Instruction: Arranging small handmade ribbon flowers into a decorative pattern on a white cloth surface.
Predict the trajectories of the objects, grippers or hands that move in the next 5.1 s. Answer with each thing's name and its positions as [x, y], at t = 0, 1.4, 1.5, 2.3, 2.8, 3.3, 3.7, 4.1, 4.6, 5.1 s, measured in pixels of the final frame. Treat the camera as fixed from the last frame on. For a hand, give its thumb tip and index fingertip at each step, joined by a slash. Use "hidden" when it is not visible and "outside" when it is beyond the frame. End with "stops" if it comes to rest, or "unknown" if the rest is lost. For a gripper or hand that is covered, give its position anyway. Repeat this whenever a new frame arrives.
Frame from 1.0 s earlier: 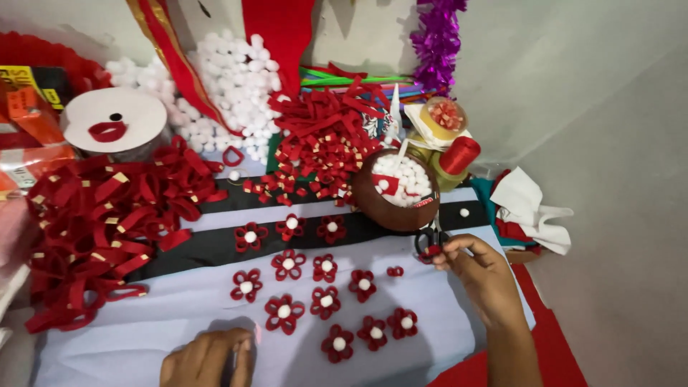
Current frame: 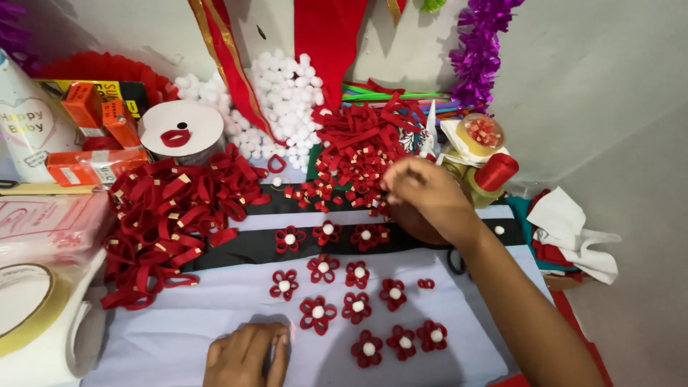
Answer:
right hand: [390, 179]/[387, 186] [394, 238]/[392, 241] [397, 236]/[396, 242] [455, 263]/[444, 260] [443, 288]/[440, 280] [443, 284]/[436, 269] [438, 286]/[435, 277] [444, 287]/[439, 270] [436, 287]/[439, 269] [436, 286]/[439, 273]

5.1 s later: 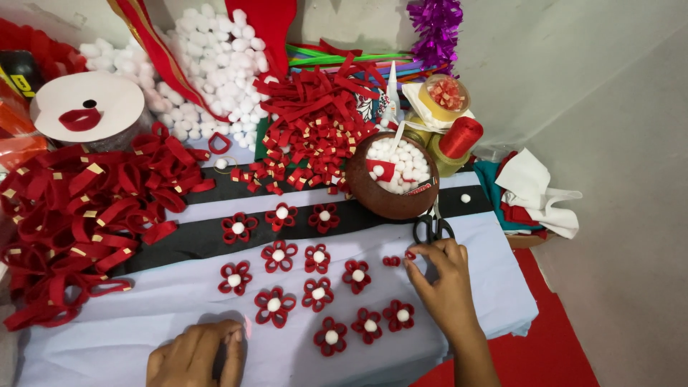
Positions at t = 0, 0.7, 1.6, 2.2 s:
small red ribbon loop: [411, 255] [409, 257] [401, 269] [402, 271]
right hand: [406, 263]/[408, 249] [410, 267]/[408, 247] [400, 277]/[401, 265] [405, 278]/[409, 259]

